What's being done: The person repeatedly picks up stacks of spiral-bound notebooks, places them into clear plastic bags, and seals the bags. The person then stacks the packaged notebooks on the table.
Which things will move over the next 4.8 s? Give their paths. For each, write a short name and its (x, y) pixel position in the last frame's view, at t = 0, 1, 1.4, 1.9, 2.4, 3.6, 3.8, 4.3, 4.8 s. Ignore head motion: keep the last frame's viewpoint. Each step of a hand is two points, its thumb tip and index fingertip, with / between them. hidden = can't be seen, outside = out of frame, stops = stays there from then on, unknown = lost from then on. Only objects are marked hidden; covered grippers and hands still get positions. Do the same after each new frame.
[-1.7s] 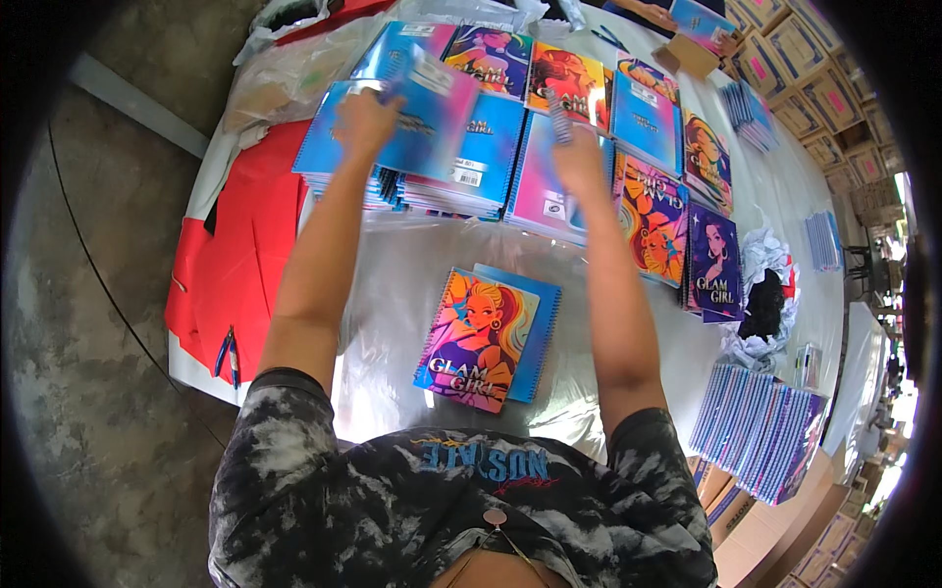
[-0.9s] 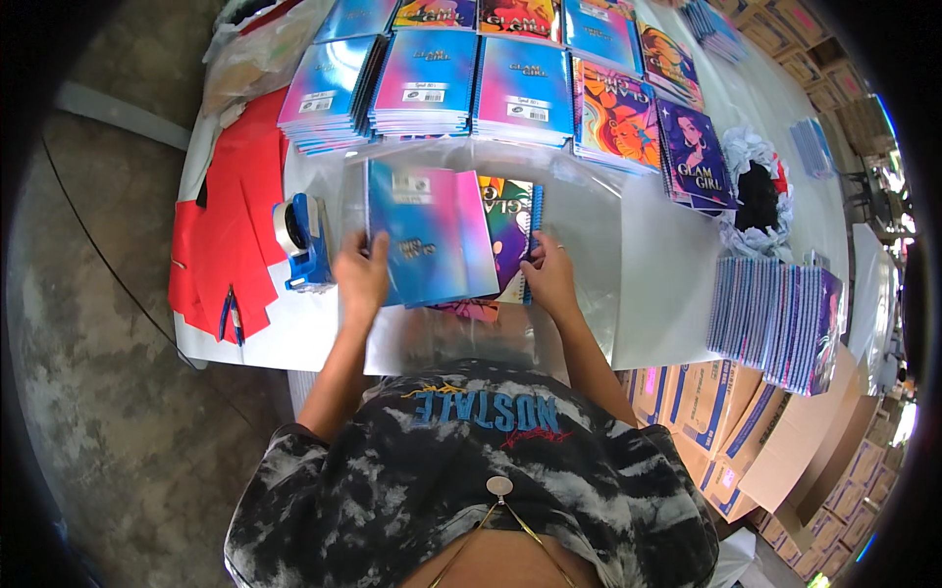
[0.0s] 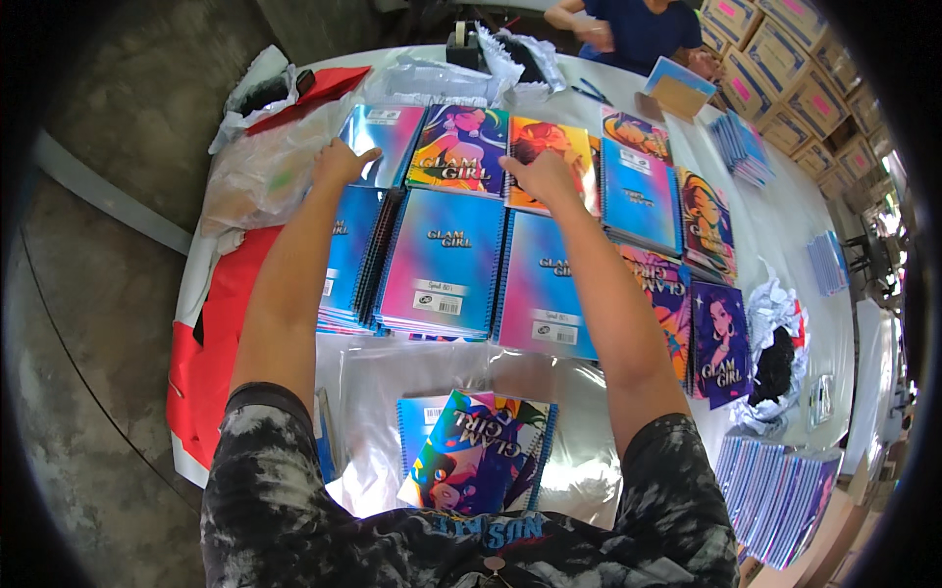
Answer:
stack of spiral notebooks: (477, 453) (477, 453) (477, 453) (477, 453) (477, 453) (453, 442) (455, 441) (458, 448) (464, 457)
red and yellow spiral notebook: (552, 162) (783, 434) (779, 465) (483, 456) (468, 450) (468, 450) hidden hidden hidden
blue-backed notebook with purple cover: (380, 143) (384, 141) (361, 109) (414, 433) (414, 433) (414, 433) hidden hidden hidden
multicolored spiral notebook: (459, 147) (459, 147) (459, 147) (459, 147) (454, 140) (434, 379) (434, 379) (434, 379) hidden
blue-backed notebook with purple girl cover: (640, 194) (640, 194) (640, 194) (640, 194) (635, 193) (467, 440) (469, 442) (465, 452) (463, 490)
blue-backed notebook with orange cover: (706, 220) (706, 220) (706, 220) (706, 220) (706, 220) (706, 220) (706, 220) (717, 214) (484, 418)
left hand: (375, 151)/(337, 138) (364, 156)/(316, 130) (336, 112)/(314, 107) (388, 408)/(420, 395) (437, 149)/(400, 136) (402, 433)/(380, 429) (450, 461)/(403, 411) (453, 472)/(429, 430) (371, 428)/(374, 401)
right hand: (511, 165)/(544, 156) (773, 474)/(790, 446) (768, 504)/(781, 473) (530, 485)/(516, 476) (616, 202)/(629, 198) (519, 466)/(534, 455) (640, 345)/(649, 336) (748, 235)/(751, 238) (529, 451)/(542, 424)

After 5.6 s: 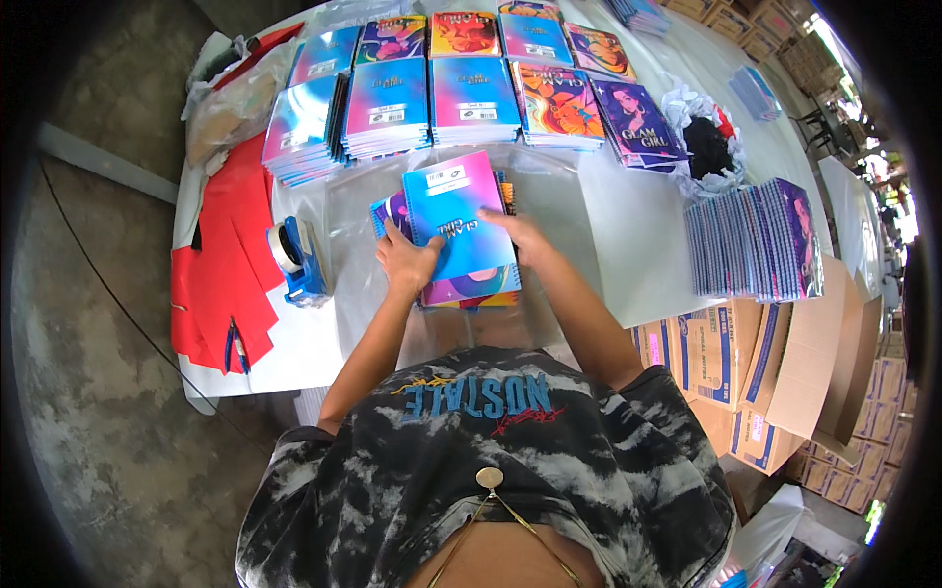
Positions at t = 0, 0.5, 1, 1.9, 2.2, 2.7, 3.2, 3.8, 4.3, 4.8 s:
stack of spiral notebooks: (456, 235) (451, 236) (465, 275) (475, 270) (479, 281) (451, 236) stops
left hand: (436, 240)/(378, 225) (414, 238)/(360, 223) (444, 310)/(386, 227) (446, 315)/(412, 247) (459, 316)/(443, 284) (422, 246)/(416, 272) (364, 250)/(346, 244) (348, 238)/(339, 241) (339, 230)/(331, 231) (360, 231)/(351, 226)
right hand: (480, 216)/(478, 220) (490, 260)/(493, 220) (503, 309)/(535, 212) (518, 302)/(527, 215) (492, 303)/(501, 249) (470, 243)/(492, 265) (560, 244)/(570, 233) (562, 239)/(570, 228) (570, 220)/(573, 227) (570, 223)/(575, 223)

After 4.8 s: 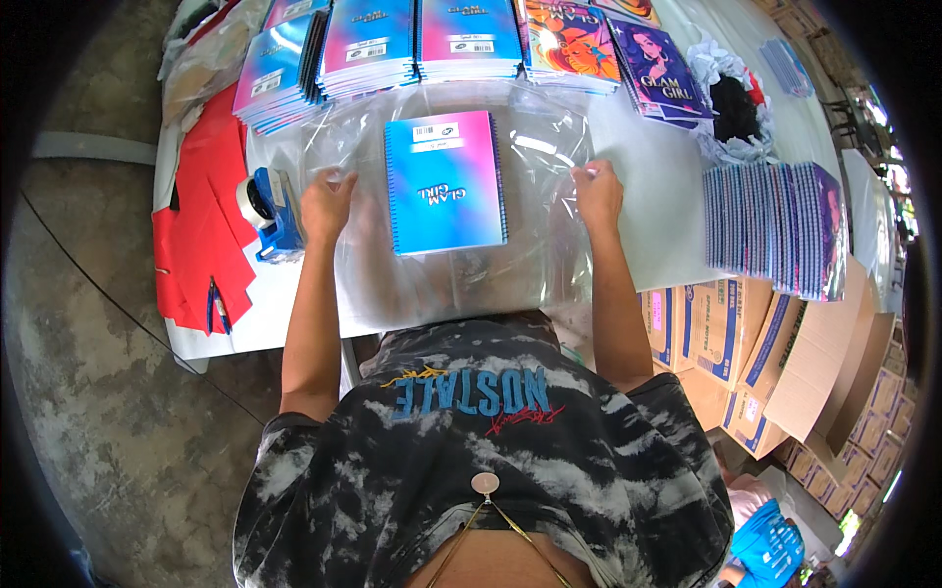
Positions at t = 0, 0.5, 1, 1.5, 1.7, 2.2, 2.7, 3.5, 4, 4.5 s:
clear plastic wrapping sheet: (456, 203) (459, 202) (445, 186) (436, 188) (434, 188) (444, 185) (441, 192) (428, 199) stops
left hand: (339, 174)/(330, 170) (362, 212)/(361, 208) (425, 187)/(422, 192) (381, 126)/(370, 104) (365, 36)/(358, 35) (403, 119)/(396, 83) (439, 195)/(419, 151) (265, 239)/(279, 239) (322, 188)/(332, 190) (387, 175)/(383, 175)
right hand: (576, 170)/(582, 171) (573, 147)/(564, 148) (477, 176)/(476, 180) (426, 193)/(441, 196) (428, 194)/(441, 195) (430, 192)/(444, 194) (429, 188)/(437, 191) (444, 205)/(420, 142) (443, 214)/(425, 128) (494, 164)/(510, 137)

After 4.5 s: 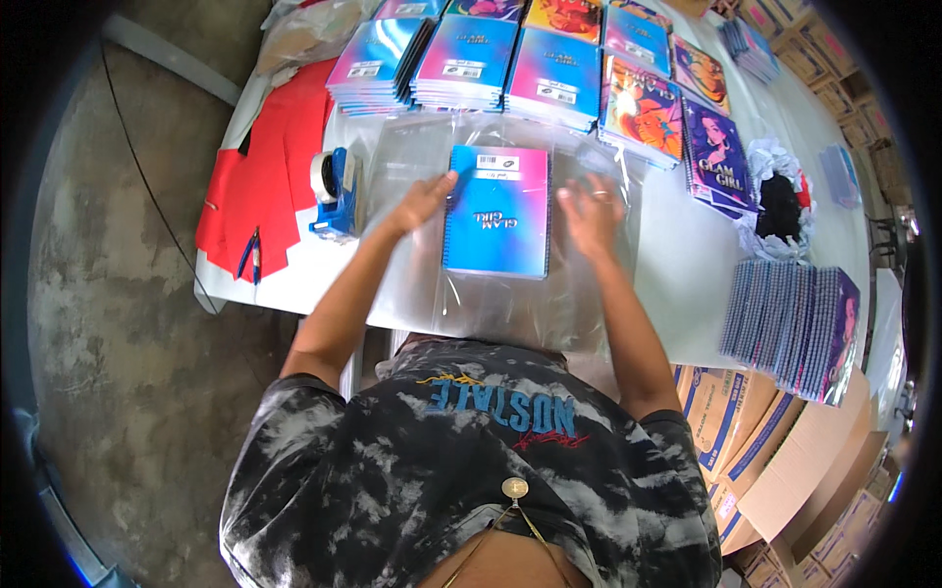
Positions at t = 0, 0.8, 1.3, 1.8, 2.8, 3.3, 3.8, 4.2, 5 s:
stack of spiral notebooks: (497, 210) (508, 184) (513, 188) (499, 181) (498, 189) (484, 195) (464, 178) (494, 191) (504, 176)
clear plastic wrapping sheet: (497, 213) (508, 185) (506, 183) (499, 177) (501, 189) (485, 195) (466, 174) (495, 157) (502, 178)
left hand: (459, 179)/(451, 179) (482, 199)/(482, 175) (485, 136)/(470, 89) (494, 180)/(510, 169) (307, 202)/(320, 211) (496, 245)/(485, 271) (440, 202)/(446, 177) (445, 67)/(432, 71) (493, 203)/(494, 176)
right hand: (555, 200)/(574, 181) (547, 166)/(585, 145) (509, 212)/(499, 177) (518, 195)/(522, 173) (520, 202)/(518, 210) (498, 210)/(506, 136) (537, 223)/(574, 151) (577, 69)/(580, 87) (549, 198)/(593, 165)

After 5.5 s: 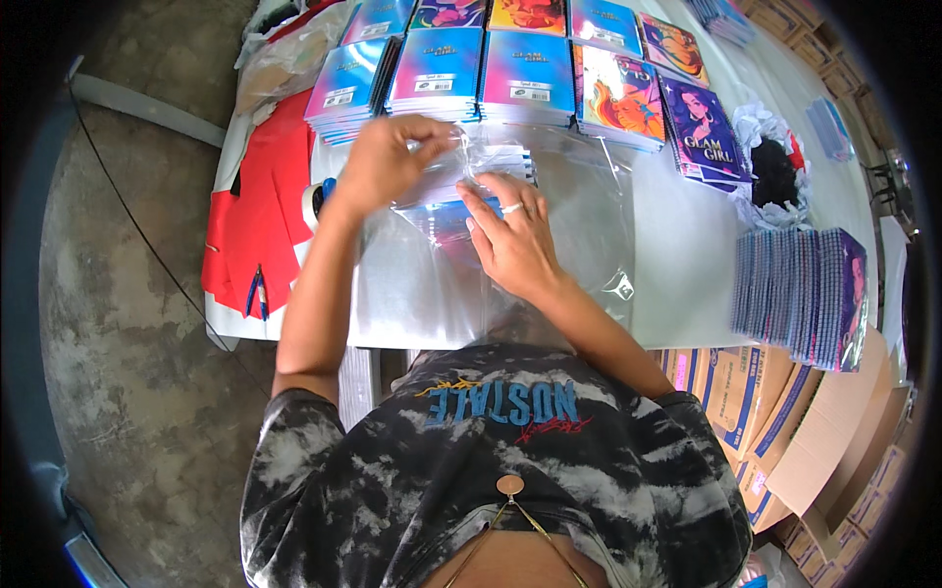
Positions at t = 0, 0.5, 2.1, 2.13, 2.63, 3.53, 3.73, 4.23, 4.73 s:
stack of spiral notebooks: (468, 191) (461, 184) (457, 200) (446, 202) (551, 212) (842, 284) stops
clear plastic wrapping sheet: (464, 179) (461, 184) (458, 200) (450, 201) (557, 202) (842, 284) stops
left hand: (423, 114)/(425, 103) (467, 191)/(480, 171) (447, 240)/(442, 267) (434, 248)/(429, 273) (442, 256)/(444, 182) (740, 215)/(765, 199) (645, 215)/(664, 198) (512, 235)/(527, 219) (601, 120)/(608, 87)
right hand: (477, 224)/(465, 189) (487, 201)/(480, 184) (489, 225)/(471, 167) (487, 226)/(467, 166) (602, 264)/(634, 162) (651, 525)/(638, 515) (675, 523)/(681, 515) outside/(445, 587) (621, 148)/(624, 127)

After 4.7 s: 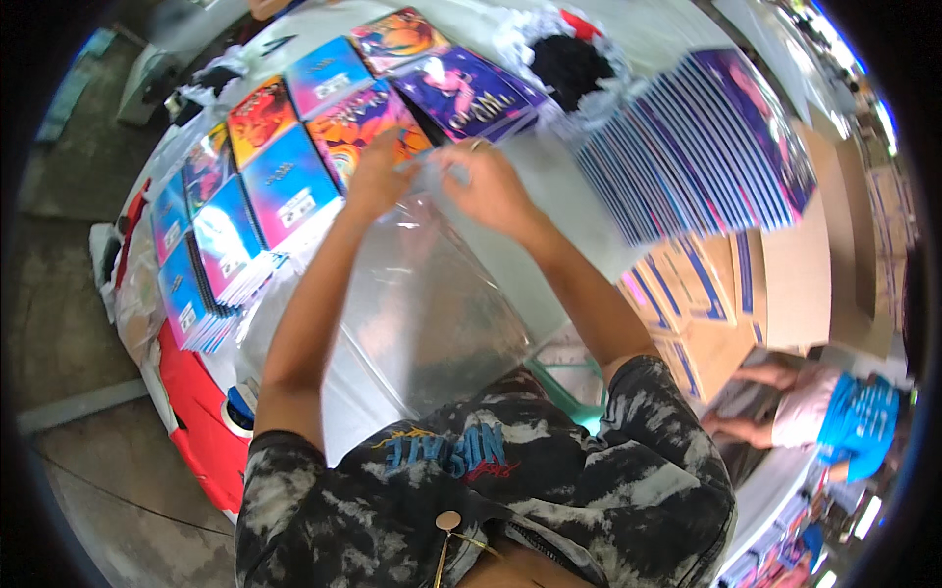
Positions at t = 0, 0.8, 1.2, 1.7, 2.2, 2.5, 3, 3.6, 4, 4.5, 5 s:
notebook with orange ponytail girl cover: (365, 129) (147, 391) (281, 361) (281, 361) hidden hidden hidden hidden hidden hidden hidden
blue-backed notebook with multicolored cover: (228, 235) (228, 235) (228, 235) (253, 307) (327, 350) (327, 350) hidden hidden hidden hidden hidden
notebook with green-haired girl cover: (291, 188) (291, 188) (291, 188) (297, 173) (284, 164) (295, 233) (361, 333) (361, 333) (361, 333) (361, 333) hidden
blue-backed notebook with pink girl cover: (184, 291) (184, 291) (184, 291) (184, 291) (187, 291) (221, 275) (342, 374) stops
blue and pink spiral notebook: hidden hidden hidden hidden hidden hidden (194, 179) (182, 158) (204, 172) (176, 266) (182, 406)
red and yellow spiral notebook: (261, 118) (261, 118) (261, 118) (261, 118) (261, 118) (261, 118) (261, 118) (266, 119) (313, 96) (314, 63) (359, 326)
left hand: (418, 161)/(404, 126) (213, 370)/(193, 354) (280, 304)/(267, 274) (241, 300)/(227, 283) (212, 279)/(195, 287) (221, 340)/(238, 345) (209, 275)/(207, 277) (205, 172)/(199, 161) (252, 150)/(233, 156) (193, 316)/(203, 319) (220, 432)/(221, 417)
right hand: (444, 182)/(435, 160) (395, 289)/(387, 272) (366, 244)/(371, 222) (314, 168)/(329, 133) (328, 162)/(329, 136) (354, 235)/(341, 209) (335, 213)/(327, 215) (280, 109)/(301, 63) (330, 89)/(364, 66) (318, 27)/(322, 17) (390, 303)/(388, 291)

